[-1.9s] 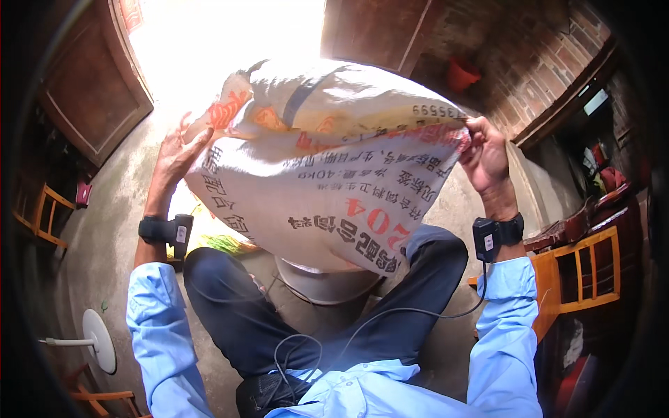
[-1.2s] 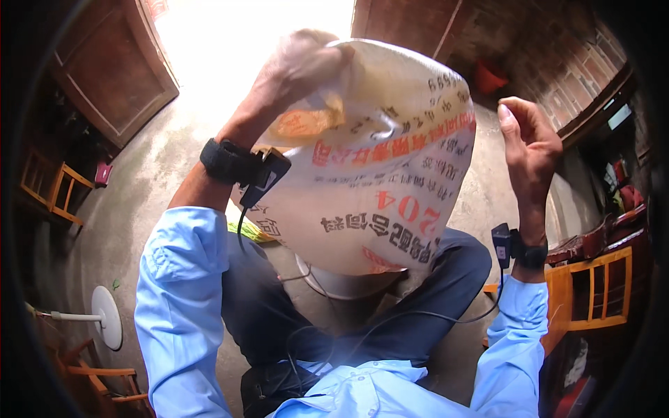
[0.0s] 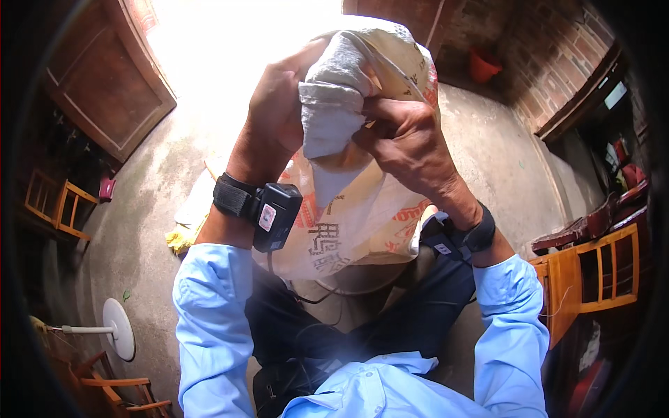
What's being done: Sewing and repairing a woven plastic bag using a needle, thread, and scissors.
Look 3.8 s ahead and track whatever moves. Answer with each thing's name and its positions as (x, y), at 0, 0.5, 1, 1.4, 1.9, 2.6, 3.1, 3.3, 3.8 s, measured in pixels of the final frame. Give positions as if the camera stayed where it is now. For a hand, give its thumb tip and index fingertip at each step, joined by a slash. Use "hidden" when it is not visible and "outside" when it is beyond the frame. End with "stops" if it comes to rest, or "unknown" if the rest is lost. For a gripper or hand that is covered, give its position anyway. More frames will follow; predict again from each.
white printed woven sack: (355, 167) (363, 155) (384, 144) (384, 158) (372, 175) (366, 190) (386, 186) (384, 199) (374, 200)
left hand: (308, 46)/(360, 49) (308, 39)/(343, 32) (301, 136)/(306, 104) (381, 97)/(393, 34) (390, 96)/(397, 97) (387, 141)/(403, 107) (380, 116)/(373, 94) (399, 130)/(396, 114) (390, 134)/(406, 138)
right hand: (362, 132)/(356, 118) (433, 93)/(422, 97) (518, 59)/(511, 73) (489, 76)/(477, 75) (435, 109)/(426, 102) (435, 119)/(435, 104) (453, 92)/(444, 104) (433, 107)/(427, 113) (449, 102)/(445, 98)

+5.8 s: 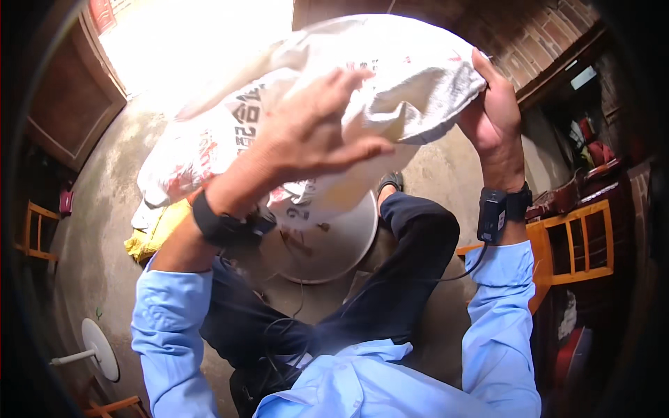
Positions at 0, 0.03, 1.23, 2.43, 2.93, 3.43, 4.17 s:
white printed woven sack: (334, 120) (339, 127) (336, 165) (335, 153) (321, 154) (323, 161) (282, 155)
left hand: (373, 115)/(364, 61) (377, 129)/(370, 80) (327, 55)/(348, 70) (321, 157)/(320, 137) (335, 131)/(343, 136) (349, 144)/(344, 145) (350, 128)/(356, 135)
right hand: (476, 49)/(445, 38) (476, 47)/(446, 37) (346, 125)/(353, 139) (386, 117)/(392, 127) (367, 126)/(384, 109) (414, 109)/(391, 97) (388, 148)/(395, 107)

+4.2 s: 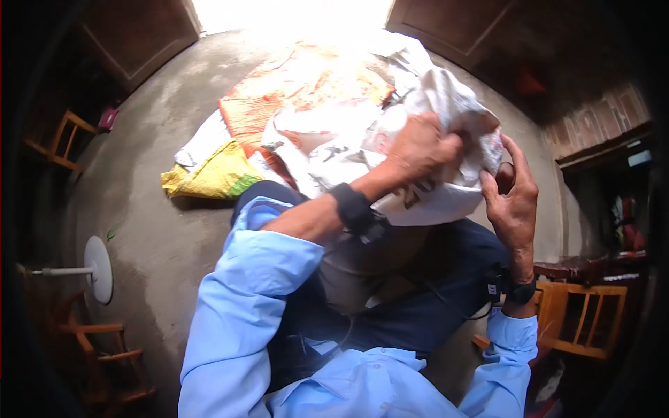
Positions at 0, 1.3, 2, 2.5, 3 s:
white printed woven sack: (376, 141) (419, 159) (417, 158) (415, 202) (443, 138)
left hand: (453, 138)/(453, 146) (433, 193)/(444, 166) (427, 213)/(436, 182) (415, 197)/(423, 171) outside
right hand: (484, 171)/(500, 135) (529, 160)/(523, 161) (531, 177)/(520, 175) (526, 207)/(522, 196) (611, 172)/(616, 156)

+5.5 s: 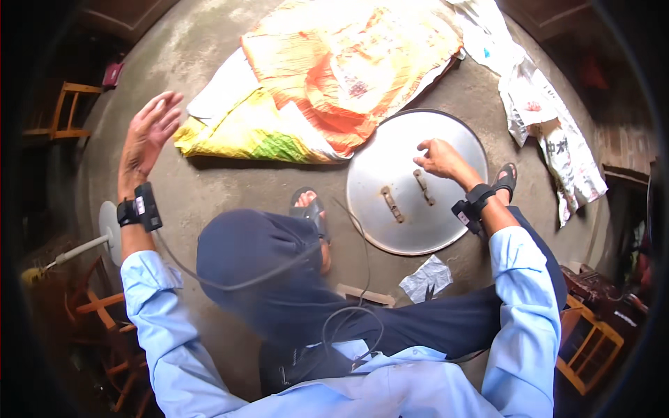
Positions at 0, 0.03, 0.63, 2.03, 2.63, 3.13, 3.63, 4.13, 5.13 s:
round metal lid: (416, 183) (416, 183) (419, 179) (494, 149) (491, 164) (472, 153) stops
orange woven sack: (350, 63) (350, 63) (350, 63) (323, 91) (335, 93) (315, 103) (318, 121) (347, 137) (354, 136)
left hand: (165, 102)/(176, 91) (160, 103)/(171, 93) (298, 161)/(311, 135) (263, 187)/(257, 163) (267, 181)/(261, 165) (202, 181)/(206, 179) (189, 225)/(189, 222) (253, 215)/(244, 204) (292, 193)/(294, 179)
right hand: (414, 159)/(421, 151) (415, 160)/(421, 153) (418, 191)/(426, 188) (512, 146)/(515, 153) (507, 162)/(508, 168) (417, 125)/(417, 118) (458, 112)/(458, 110) (466, 171)/(472, 168) (470, 175)/(475, 176)

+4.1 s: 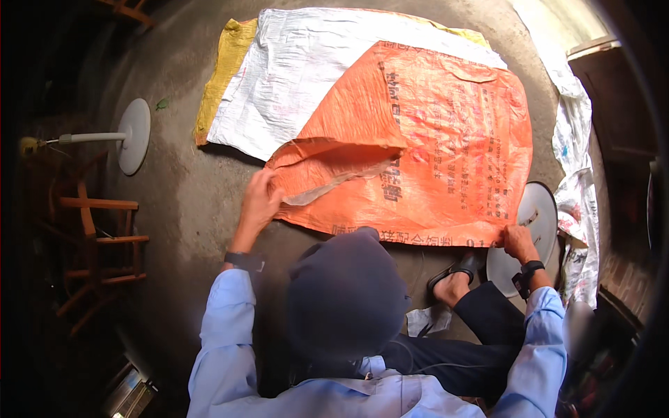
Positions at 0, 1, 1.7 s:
orange woven sack: (408, 152) (413, 152) (379, 143)
left hand: (280, 189)/(274, 172) (330, 183)/(339, 169) (244, 127)/(245, 109)

